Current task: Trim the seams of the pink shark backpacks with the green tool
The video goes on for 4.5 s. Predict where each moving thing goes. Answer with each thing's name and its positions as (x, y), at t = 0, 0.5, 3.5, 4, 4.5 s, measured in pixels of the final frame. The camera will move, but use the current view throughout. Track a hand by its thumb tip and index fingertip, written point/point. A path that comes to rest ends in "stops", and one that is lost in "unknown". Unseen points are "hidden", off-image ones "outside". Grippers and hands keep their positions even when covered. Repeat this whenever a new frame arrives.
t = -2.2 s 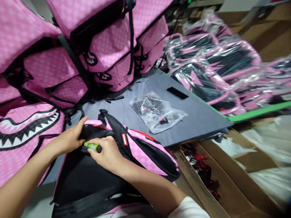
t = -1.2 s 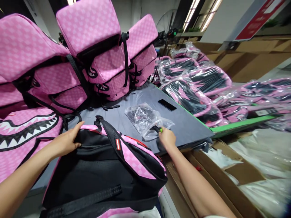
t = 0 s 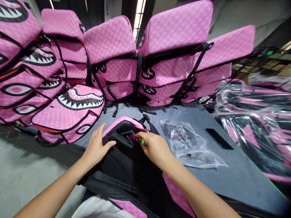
green pen-shaped trimming tool: (142, 142) (132, 143) (222, 150) (229, 160) (226, 172)
clear plastic bag of tags: (187, 144) (187, 144) (187, 144) (187, 144) (191, 153)
left hand: (114, 140)/(107, 125) (113, 139)/(109, 132) unknown
right hand: (144, 141)/(137, 139) (135, 141)/(132, 142) (226, 152)/(226, 149) (230, 162)/(229, 158) (210, 164)/(212, 154)

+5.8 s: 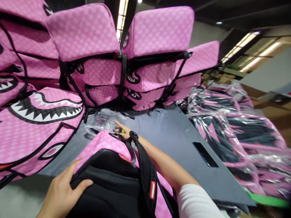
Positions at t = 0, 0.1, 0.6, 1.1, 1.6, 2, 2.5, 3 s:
green pen-shaped trimming tool: (123, 131) (137, 132) (179, 181) outside outside (208, 207) (207, 162) (251, 215)
pink shark backpack: (118, 185) (120, 189) (155, 217) (222, 189) (184, 166) (168, 145) stops
left hand: (88, 175)/(83, 160) (89, 173)/(83, 158) (129, 188)/(121, 167) (155, 129)/(152, 127) (169, 181)/(162, 156) (164, 163)/(159, 148) (139, 184)/(141, 167) (142, 185)/(139, 166)
right hand: (121, 130)/(120, 123) (130, 134)/(129, 125) unknown

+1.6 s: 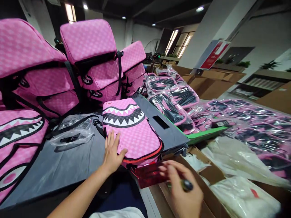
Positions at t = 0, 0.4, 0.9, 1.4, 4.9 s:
green pen-shaped trimming tool: (184, 184) (156, 154) (159, 127) (185, 147) hidden
pink shark backpack: (131, 133) (126, 124) stops
left hand: (124, 147)/(118, 133) (122, 138)/(118, 129) (114, 165)/(112, 150) (116, 164)/(112, 151) unknown
right hand: (165, 167)/(164, 158) (152, 147)/(153, 142) (157, 127)/(157, 123) (180, 148)/(181, 142) unknown

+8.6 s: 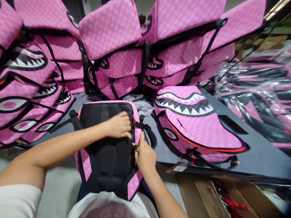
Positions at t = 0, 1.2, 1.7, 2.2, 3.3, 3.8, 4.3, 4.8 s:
green pen-shaped trimming tool: (136, 147) (144, 140) (139, 138) (140, 139) (141, 139) (139, 138) (138, 139) (135, 141)
pink shark backpack: (109, 148) (111, 142) (112, 141) (113, 141) (111, 144) stops
left hand: (132, 132)/(125, 127) (125, 140)/(124, 135) (125, 140)/(124, 136) (125, 141)/(123, 136) (124, 140)/(122, 137) (124, 140)/(122, 137) (124, 140)/(122, 137) (121, 141)/(118, 137)
right hand: (137, 143)/(140, 132) (133, 136)/(134, 138) (129, 136)/(131, 138) (128, 135)/(131, 138) (129, 136)/(131, 138) (128, 136)/(130, 138) (128, 136)/(130, 138) (126, 140)/(128, 142)

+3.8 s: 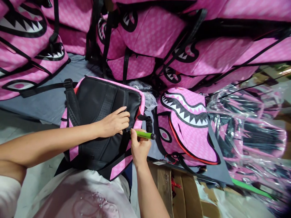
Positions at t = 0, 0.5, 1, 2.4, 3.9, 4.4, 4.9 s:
green pen-shaped trimming tool: (144, 134) (143, 135) (141, 138) (125, 151) (130, 142) (124, 112) (135, 130)
pink shark backpack: (104, 126) (104, 127) (104, 130) (108, 153) (103, 147) (105, 145) (106, 146)
left hand: (125, 131)/(123, 127) (124, 131)/(124, 127) (122, 132)/(121, 128) (104, 138)/(97, 132) (112, 114)/(128, 89) (109, 113)/(127, 89) (109, 111)/(126, 89)
right hand: (133, 129)/(133, 131) (133, 129)/(133, 131) (130, 134)/(130, 135) (116, 137)/(112, 135) (121, 128)/(122, 119) (117, 115)/(125, 99) (123, 126)/(129, 113)

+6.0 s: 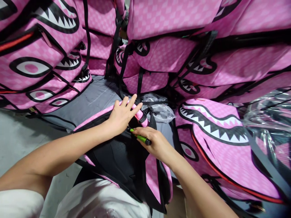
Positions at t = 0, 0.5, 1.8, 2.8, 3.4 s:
green pen-shaped trimming tool: (141, 138) (142, 139) (137, 135) (139, 137) (133, 136)
left hand: (129, 121)/(142, 104) (128, 120)/(141, 104) (129, 121)/(142, 103) (129, 122)/(142, 104) (118, 125)/(143, 99)
right hand: (138, 138)/(131, 134) (138, 138)/(131, 135) (143, 137)/(132, 135) (144, 139)/(133, 135) (133, 136)/(128, 131)

